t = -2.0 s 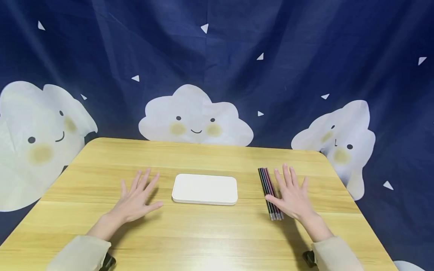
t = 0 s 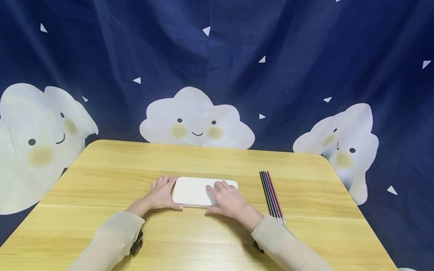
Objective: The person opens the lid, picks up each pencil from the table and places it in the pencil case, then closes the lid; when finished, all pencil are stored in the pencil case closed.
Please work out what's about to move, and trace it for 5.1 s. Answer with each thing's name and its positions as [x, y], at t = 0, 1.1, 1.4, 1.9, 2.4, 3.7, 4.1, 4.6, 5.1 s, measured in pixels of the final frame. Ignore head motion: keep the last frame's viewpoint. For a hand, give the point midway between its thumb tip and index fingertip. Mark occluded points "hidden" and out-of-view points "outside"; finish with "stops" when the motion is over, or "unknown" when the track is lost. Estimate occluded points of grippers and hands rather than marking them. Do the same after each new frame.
white pencil case: [205, 192] [201, 190] [201, 189] [201, 189] [202, 193] [205, 192] [207, 189] [211, 187] [210, 183]
right hand: [205, 201] [202, 197] [203, 195] [201, 194] [203, 187] [230, 174] [232, 166] [240, 163] [232, 171]

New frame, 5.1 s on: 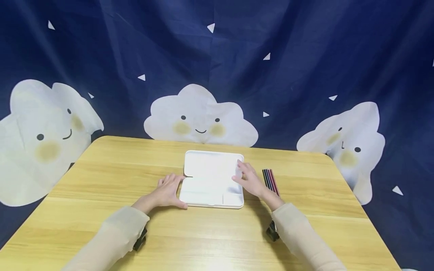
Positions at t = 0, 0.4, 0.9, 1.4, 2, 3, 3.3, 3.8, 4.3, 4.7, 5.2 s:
red pencil: [276, 187] [276, 187] [276, 187] [276, 187] [278, 196] [286, 193] [284, 189] [272, 185] [252, 188] [238, 187] [226, 187]
right hand: [234, 169] [232, 176] [234, 186] [268, 186] [280, 195] [287, 197] [285, 193] [272, 189] [253, 191] [239, 190] [230, 189]

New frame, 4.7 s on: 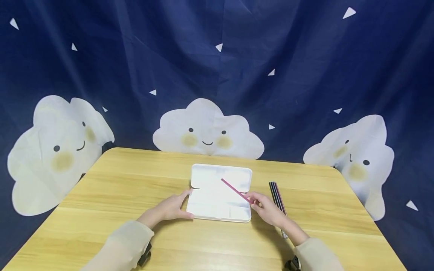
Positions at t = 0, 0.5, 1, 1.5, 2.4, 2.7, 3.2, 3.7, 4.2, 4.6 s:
red pencil: [246, 198] [235, 198] [224, 199] [218, 202] hidden hidden hidden hidden hidden hidden
right hand: [246, 203] [237, 201] [227, 201] [224, 203] [228, 202] [232, 201] [240, 203] [251, 206] [266, 205] [279, 205]

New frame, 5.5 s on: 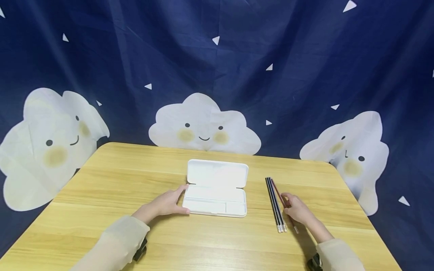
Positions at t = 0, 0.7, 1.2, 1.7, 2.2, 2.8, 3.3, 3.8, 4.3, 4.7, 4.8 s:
red pencil: [285, 205] [288, 203] [281, 193] [268, 193] [258, 193] [239, 197] [227, 196] [219, 197] [213, 197] stops
right hand: [284, 204] [286, 203] [281, 194] [267, 193] [257, 194] [242, 199] [231, 199] [223, 198] [217, 198] stops

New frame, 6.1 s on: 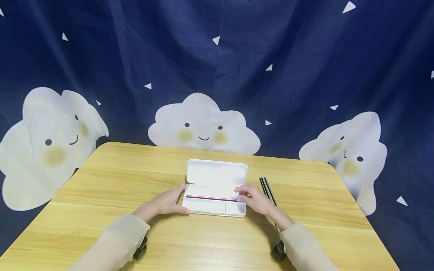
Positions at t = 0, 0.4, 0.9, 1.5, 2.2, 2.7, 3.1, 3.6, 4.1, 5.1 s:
dark blue pencil: [273, 196] [273, 196] [273, 196] [275, 203] [278, 202] [281, 203] [281, 203] [277, 192] [259, 185] [218, 188]
right hand: [236, 196] [245, 197] [258, 198] [271, 199] [277, 203] [282, 204] [282, 204] [277, 194] [260, 188] [223, 193]

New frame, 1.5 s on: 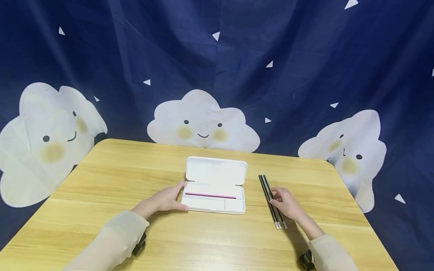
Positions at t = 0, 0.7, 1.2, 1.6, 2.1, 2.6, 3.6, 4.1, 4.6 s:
dark blue pencil: [275, 201] [277, 200] [280, 201] [280, 201] [277, 189] [259, 183] [217, 185] [213, 190] [212, 192]
right hand: [270, 196] [276, 200] [281, 201] [281, 202] [276, 192] [259, 186] [222, 190] [218, 194] [217, 195]

